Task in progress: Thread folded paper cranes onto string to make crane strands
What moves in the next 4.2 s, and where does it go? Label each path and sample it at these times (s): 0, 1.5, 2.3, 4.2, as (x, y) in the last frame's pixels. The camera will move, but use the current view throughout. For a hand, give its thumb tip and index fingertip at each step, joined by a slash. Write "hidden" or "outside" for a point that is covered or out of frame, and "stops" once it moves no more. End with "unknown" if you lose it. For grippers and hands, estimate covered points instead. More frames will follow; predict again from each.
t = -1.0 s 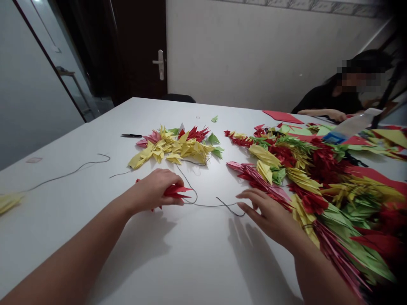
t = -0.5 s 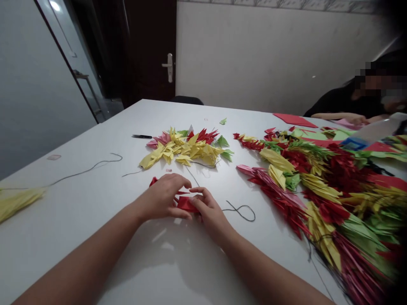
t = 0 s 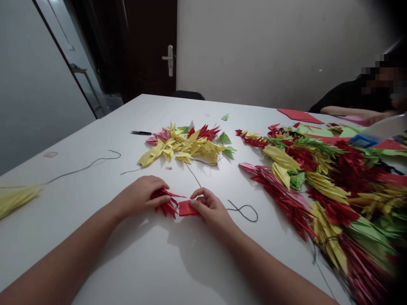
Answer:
red paper crane strand: (168, 202) (172, 203) (174, 209) (167, 201)
left hand: (171, 198)/(168, 194) (176, 208)/(167, 203) (179, 216)/(179, 201) (172, 204)/(168, 196)
right hand: (188, 198)/(192, 200) (194, 192)/(195, 195) (186, 202)/(182, 199) (280, 150)/(281, 151)

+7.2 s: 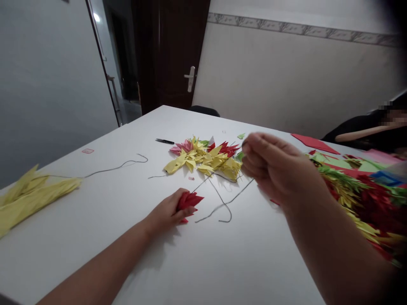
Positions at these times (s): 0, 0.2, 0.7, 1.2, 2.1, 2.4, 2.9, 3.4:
red paper crane strand: (188, 202) (187, 214) (188, 214) (188, 203) (186, 218) (176, 230) (182, 220) (185, 225)
left hand: (195, 206)/(190, 201) (192, 202)/(194, 200) (178, 194)/(196, 198) (172, 182)/(193, 185) (177, 192)/(199, 198) (164, 194)/(196, 207) (167, 183)/(194, 212) (184, 194)/(198, 216)
right hand: (243, 132)/(249, 153) (239, 93)/(241, 114) (221, 93)/(224, 105) (234, 45)/(241, 73) (206, 63)/(213, 89) (210, 68)/(218, 88) (208, 76)/(218, 95) (209, 85)/(213, 101)

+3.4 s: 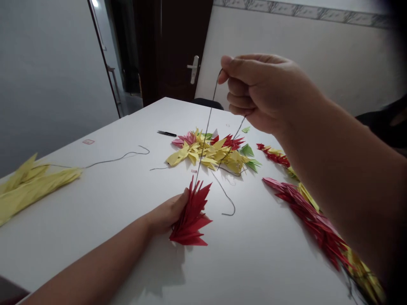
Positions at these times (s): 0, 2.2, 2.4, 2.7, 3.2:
red paper crane strand: (191, 216) hidden (36, 204) stops

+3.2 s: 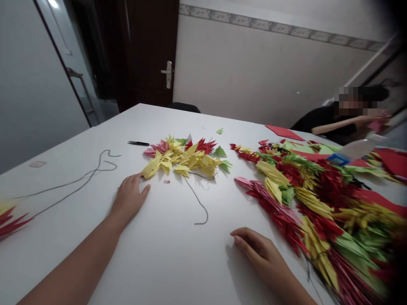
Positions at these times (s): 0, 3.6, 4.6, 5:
small yellow paper crane strand: hidden (257, 249) (259, 204) (272, 256)
left hand: (147, 183)/(142, 173) (179, 213)/(177, 191) (193, 174)/(201, 173) (277, 241)/(264, 220)
right hand: (235, 235)/(230, 238) (229, 113)/(226, 140) (277, 194)/(286, 203) (269, 227)/(274, 234)

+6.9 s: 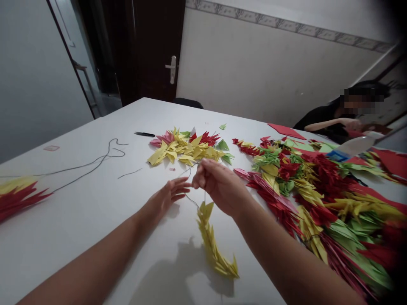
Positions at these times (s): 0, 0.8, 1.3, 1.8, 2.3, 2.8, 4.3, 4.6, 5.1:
small yellow paper crane strand: (212, 246) (193, 204) (182, 203) (185, 199) (187, 192) (186, 191) (177, 194) (182, 196) (183, 194)
left hand: (170, 178)/(188, 179) (186, 210)/(183, 207) (164, 220)/(172, 192) (165, 197)/(166, 193) (159, 192)/(160, 180) (158, 191)/(157, 185) (166, 194)/(166, 190) (167, 192)/(166, 190) (167, 196)/(166, 188)
right hand: (202, 159)/(199, 173) (297, 178)/(299, 183) (202, 208)/(206, 183) (207, 205)/(199, 193) (225, 194)/(219, 191) (209, 195)/(205, 187) (182, 193)/(180, 194) (201, 196)/(198, 195) (212, 185)/(210, 185)

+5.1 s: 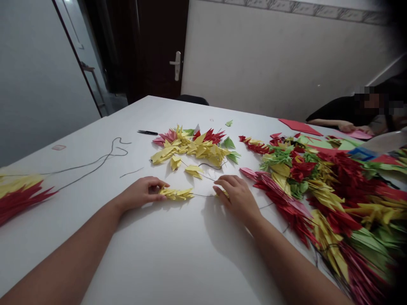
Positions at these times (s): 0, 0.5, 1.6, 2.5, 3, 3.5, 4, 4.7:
small yellow paper crane strand: (184, 195) (178, 201) (184, 204) (189, 208) (188, 208) (188, 198) (186, 200) (190, 197)
left hand: (167, 197)/(167, 188) (170, 207)/(166, 198) (177, 205)/(175, 199) (177, 209)/(179, 199) (176, 208)/(177, 200) (163, 203)/(163, 183) (166, 195)/(167, 196) (165, 190)/(166, 182)
right hand: (215, 187)/(213, 186) (180, 206)/(180, 203) (194, 206)/(192, 197) (200, 206)/(195, 208) (199, 206)/(193, 209) (200, 203)/(195, 200) (203, 206)/(200, 197) (207, 201)/(207, 204)

